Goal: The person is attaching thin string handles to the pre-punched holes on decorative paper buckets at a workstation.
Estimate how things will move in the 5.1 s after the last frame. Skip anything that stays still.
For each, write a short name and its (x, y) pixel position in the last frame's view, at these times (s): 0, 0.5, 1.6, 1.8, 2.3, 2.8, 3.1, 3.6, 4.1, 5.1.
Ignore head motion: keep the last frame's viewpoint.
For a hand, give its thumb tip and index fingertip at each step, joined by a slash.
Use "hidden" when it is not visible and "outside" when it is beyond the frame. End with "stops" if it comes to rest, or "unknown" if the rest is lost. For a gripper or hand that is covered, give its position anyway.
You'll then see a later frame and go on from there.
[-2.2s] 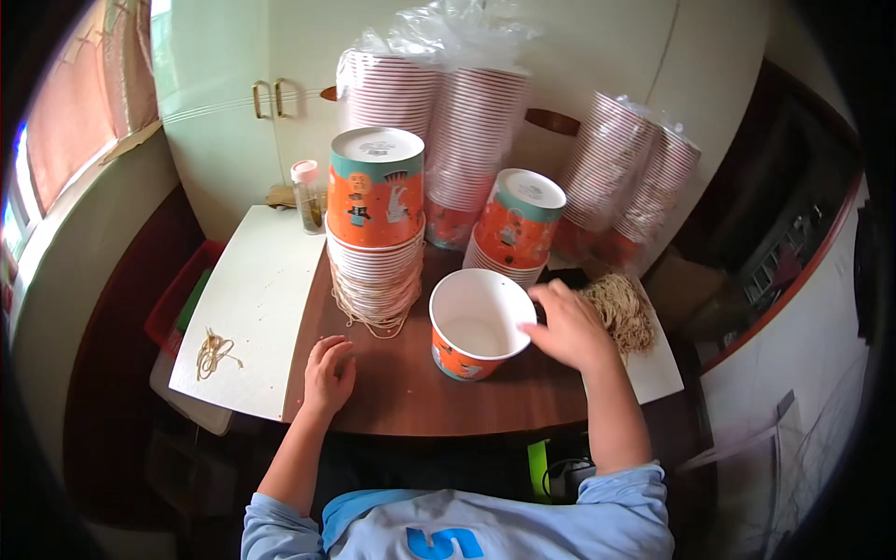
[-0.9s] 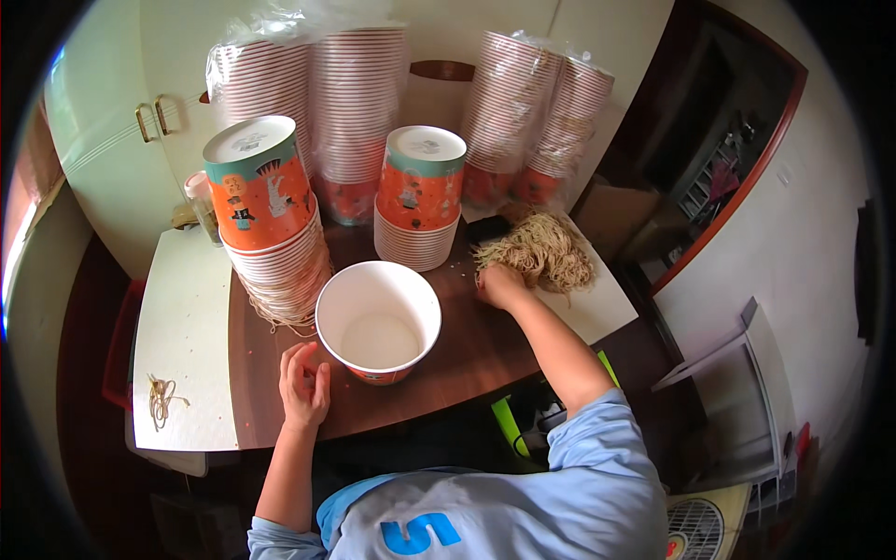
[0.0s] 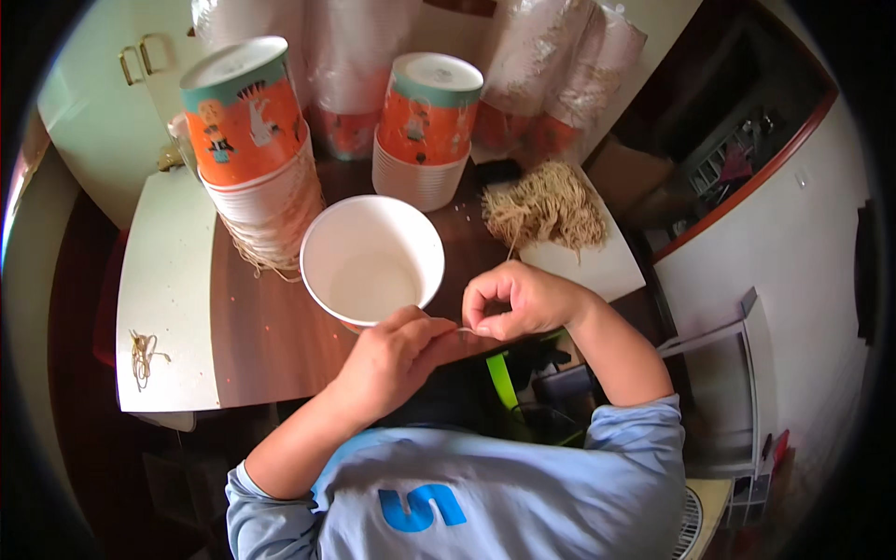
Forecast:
thin beige string: (466, 330) (452, 292) (453, 304) (451, 302) (445, 303) (446, 308) (441, 304) (437, 303) (461, 290) (490, 292)
left hand: (450, 345)/(448, 325) (386, 347)/(383, 351) (378, 364)/(370, 368) (376, 365)/(369, 369) (379, 371)/(375, 375) (385, 364)/(379, 370) (373, 360)/(373, 365) (366, 359)/(361, 365) (419, 367)/(417, 369) (403, 384)/(400, 388)
right hand: (481, 334)/(481, 330) (545, 275)/(547, 251) (530, 535)/(541, 529) (522, 494)/(534, 493) (512, 371)/(536, 353) (509, 373)/(536, 358) (509, 375)/(536, 360) (520, 372)/(540, 356) (452, 384)/(438, 329) (426, 377)/(422, 371)

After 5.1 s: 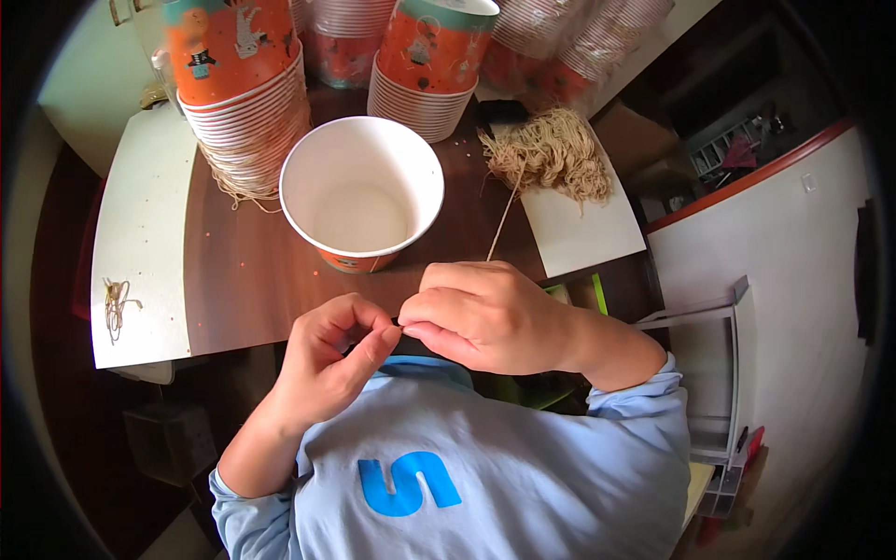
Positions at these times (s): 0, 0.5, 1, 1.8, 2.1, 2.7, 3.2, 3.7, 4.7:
thin beige string: (500, 231) (478, 251) (475, 246) (466, 265) (466, 279) (454, 274) (609, 36) (352, 234) (350, 245)
left hand: (391, 334)/(388, 339) (356, 331)/(379, 342) (376, 348)/(380, 345) (384, 369)/(381, 364) (407, 375)/(404, 373) (394, 375)/(393, 369) (289, 259)/(291, 254) (281, 229)/(282, 218) (284, 217)/(284, 204)
right hand: (419, 327)/(416, 320) (403, 337)/(398, 335) (399, 345)/(396, 337) (399, 362)/(391, 352) (427, 368)/(420, 363) (416, 360)/(408, 357) unknown

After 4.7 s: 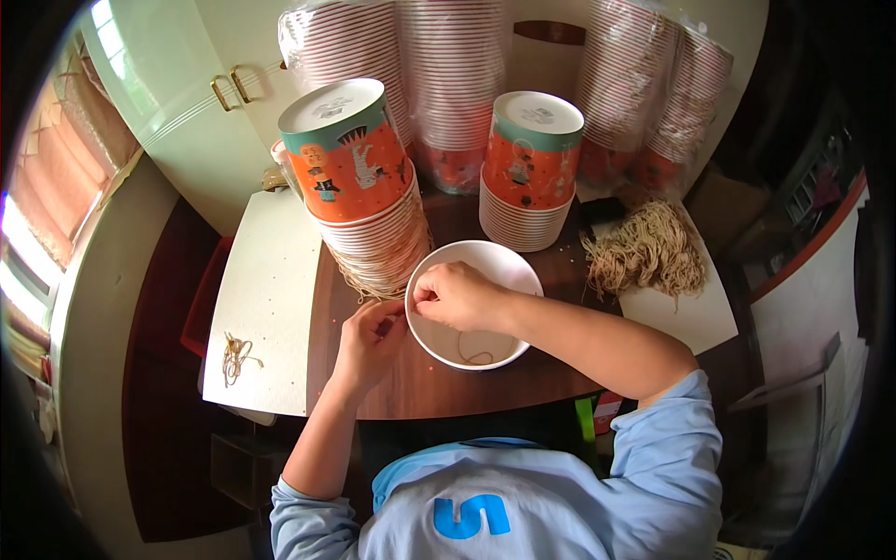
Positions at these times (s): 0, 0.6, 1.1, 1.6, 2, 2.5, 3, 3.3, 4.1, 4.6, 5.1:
orange and teal paper bucket: (473, 308) (462, 317) (451, 295) (444, 302) (427, 305) (423, 304) (424, 307) (421, 302) (412, 301) (404, 303) (403, 302)
thin beige string: (461, 346) (436, 356) (448, 370) (439, 383) (432, 378) (436, 375) (431, 381) (428, 377) stops
left hand: (405, 318)/(405, 307) (389, 370)/(395, 374) (420, 377)/(428, 381) (433, 395)/(433, 386) (426, 394)/(421, 377) (426, 384)/(428, 366) (424, 377)/(423, 370) (425, 374)/(419, 368) (417, 381)/(424, 381) (418, 381)/(420, 382) (415, 385)/(414, 380)
right hand: (422, 308)/(424, 306) (483, 383)/(478, 365) (447, 417)/(442, 408) (455, 393)/(457, 382) (437, 386)/(437, 379) (437, 392)/(440, 381) (438, 389)/(443, 381) (442, 377)/(443, 371) (433, 377)/(427, 372) stops

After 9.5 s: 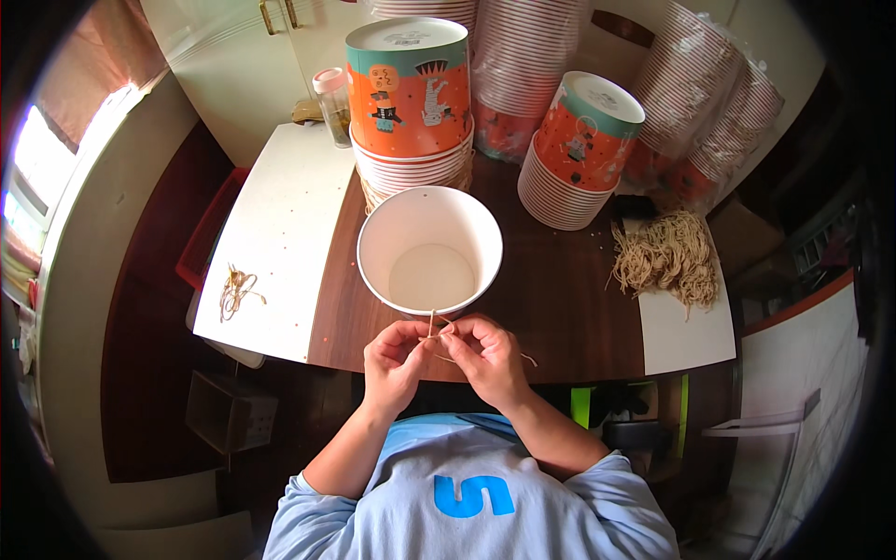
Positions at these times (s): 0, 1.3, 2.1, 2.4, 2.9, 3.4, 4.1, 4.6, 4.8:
orange and teal paper bucket: (430, 252) (431, 252) (430, 256) (431, 260) (494, 265) stops
thin beige string: (437, 332) (442, 334) (438, 363) (458, 380) (471, 357) (469, 382) (454, 344) (484, 345) (518, 340)
left hand: (429, 337)/(432, 333) (420, 346)/(427, 343) (444, 412)/(449, 411) (461, 446)/(473, 440) (387, 414)/(398, 421) (431, 353)/(470, 385) (457, 397)/(461, 411) (429, 370)/(449, 386) (440, 377)/(451, 394)
right hand: (446, 338)/(445, 336) (453, 327)/(458, 328) (445, 351)/(437, 340) (460, 324)/(454, 315) (572, 308)/(569, 275) (489, 376)/(488, 370) (449, 420)/(431, 369) (463, 380)/(464, 373) (466, 379)/(466, 374)

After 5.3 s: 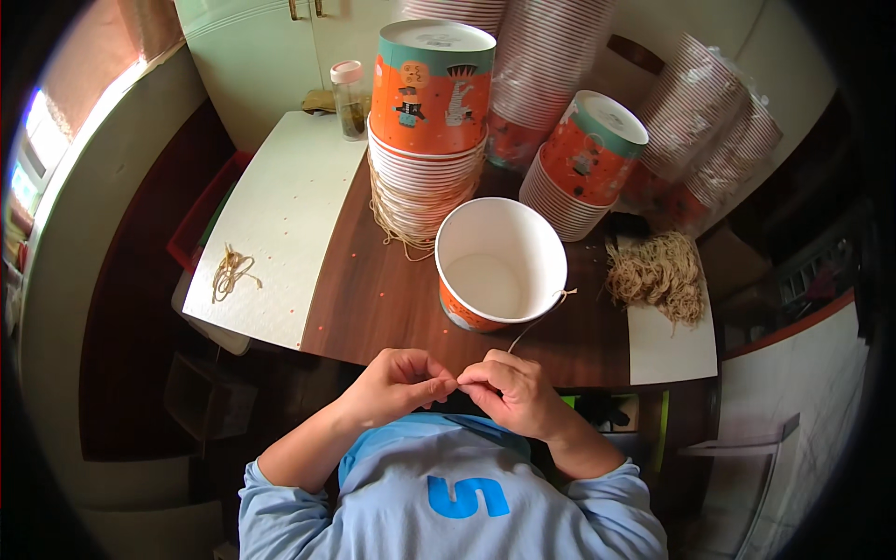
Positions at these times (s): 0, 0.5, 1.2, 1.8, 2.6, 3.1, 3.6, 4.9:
orange and teal paper bucket: (498, 265) (498, 265) (498, 265) (515, 308) (510, 310) (513, 309) (515, 308) (529, 299)
thin beige string: (518, 339) (518, 333) (532, 292) (471, 294) (450, 320) (447, 325) (453, 319) (461, 327)
left hand: (449, 383)/(452, 388) (454, 375)/(453, 375) (440, 210)/(437, 195) (433, 322)/(434, 296) (429, 336)/(430, 320) (435, 338)/(437, 321) (432, 334)/(434, 319) (447, 337)/(453, 328)
right hand: (469, 385)/(466, 379) (477, 380)/(474, 369) (496, 204)/(500, 201) (482, 295)/(482, 288) (462, 315)/(460, 315) (463, 315)/(458, 321) (468, 314)/(470, 313) (468, 333)/(478, 322)

